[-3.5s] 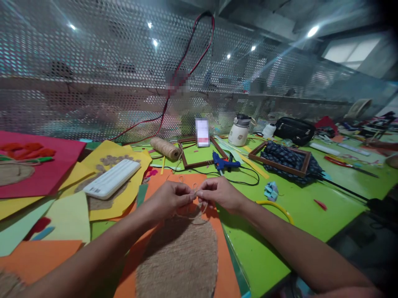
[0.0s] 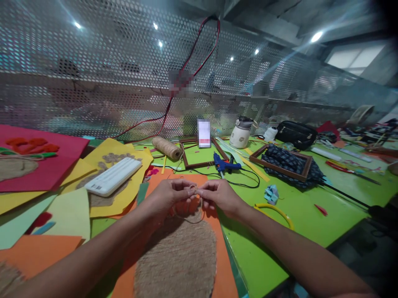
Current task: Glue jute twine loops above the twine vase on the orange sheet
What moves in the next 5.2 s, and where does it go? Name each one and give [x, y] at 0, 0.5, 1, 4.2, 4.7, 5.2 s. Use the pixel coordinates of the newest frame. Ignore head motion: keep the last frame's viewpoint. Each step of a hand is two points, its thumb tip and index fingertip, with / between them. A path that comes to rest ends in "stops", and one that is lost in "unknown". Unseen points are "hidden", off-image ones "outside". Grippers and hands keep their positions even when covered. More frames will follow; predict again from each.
jute twine strand: [195, 192] [195, 192] [194, 187] hidden [273, 257] [276, 261]
scissors with red and yellow handles: [270, 209] [270, 209] [270, 209] outside outside outside
right hand: [193, 191]/[197, 197] [194, 189]/[199, 195] [197, 184]/[202, 190] outside outside outside

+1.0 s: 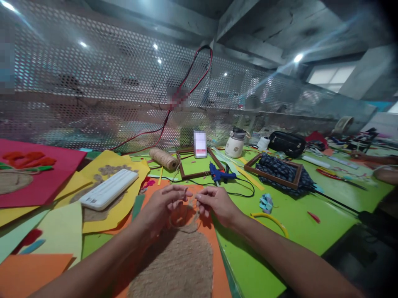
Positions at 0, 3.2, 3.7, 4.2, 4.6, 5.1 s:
jute twine strand: [191, 197] hidden [269, 267] [272, 272] [272, 276] [268, 274]
scissors with red and yellow handles: [265, 218] outside outside outside outside outside
right hand: [193, 194]/[198, 200] outside outside outside outside outside

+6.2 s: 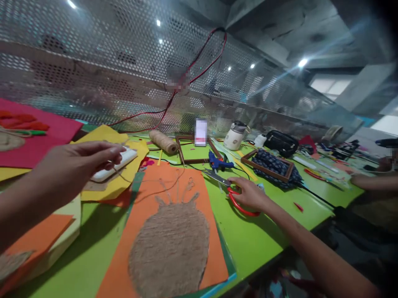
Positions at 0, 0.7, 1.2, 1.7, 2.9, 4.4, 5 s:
jute twine strand: [124, 176] [176, 178] [172, 177] [171, 180] stops
scissors with red and yellow handles: [230, 189] [224, 188] [226, 190] [226, 190] [243, 212] stops
blue hot glue gun: [218, 163] [218, 163] [218, 163] [218, 163] [216, 163] [206, 167] [205, 172]
left hand: [123, 147]/[121, 154] [174, 180]/[174, 186] [174, 192]/[166, 204] [172, 199]/[173, 201] [173, 197]/[168, 205] [174, 199]/[172, 204] [174, 200]/[172, 205]
right hand: [231, 193]/[227, 182] [217, 182]/[216, 179] [228, 164]/[229, 166] [223, 186]/[229, 185] [222, 167]/[217, 161] [204, 174]/[204, 177] [204, 177]/[204, 179]

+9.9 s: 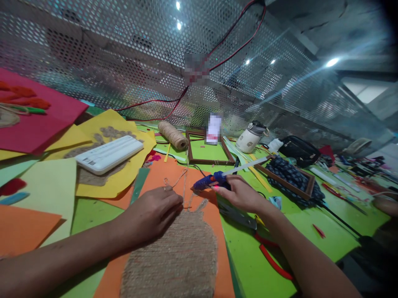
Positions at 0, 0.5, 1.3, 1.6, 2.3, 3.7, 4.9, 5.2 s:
right hand: [213, 187]/[212, 190] [213, 180]/[211, 183] [216, 184]/[218, 188] [218, 182]/[223, 188] [217, 186]/[222, 191] [212, 183]/[214, 188] [215, 184]/[216, 190] [216, 186]/[219, 189]

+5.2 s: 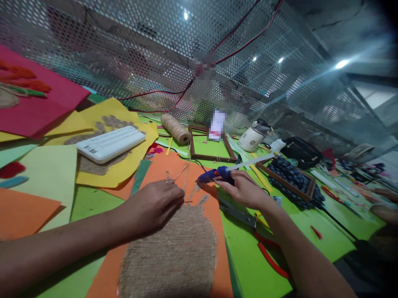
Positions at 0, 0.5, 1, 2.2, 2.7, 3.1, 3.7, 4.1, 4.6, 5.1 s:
blue hot glue gun: [218, 174] [217, 170] [217, 174] [214, 171] [214, 173] [217, 171] [217, 174] [217, 174] [247, 149] [231, 158]
right hand: [218, 182]/[220, 185] [217, 177]/[218, 181] [217, 182]/[222, 186] [213, 178]/[215, 184] [214, 181]/[217, 187] [216, 177]/[219, 183] [218, 182]/[221, 186] [218, 183]/[221, 187] [243, 153]/[235, 160] [240, 166]/[231, 154]

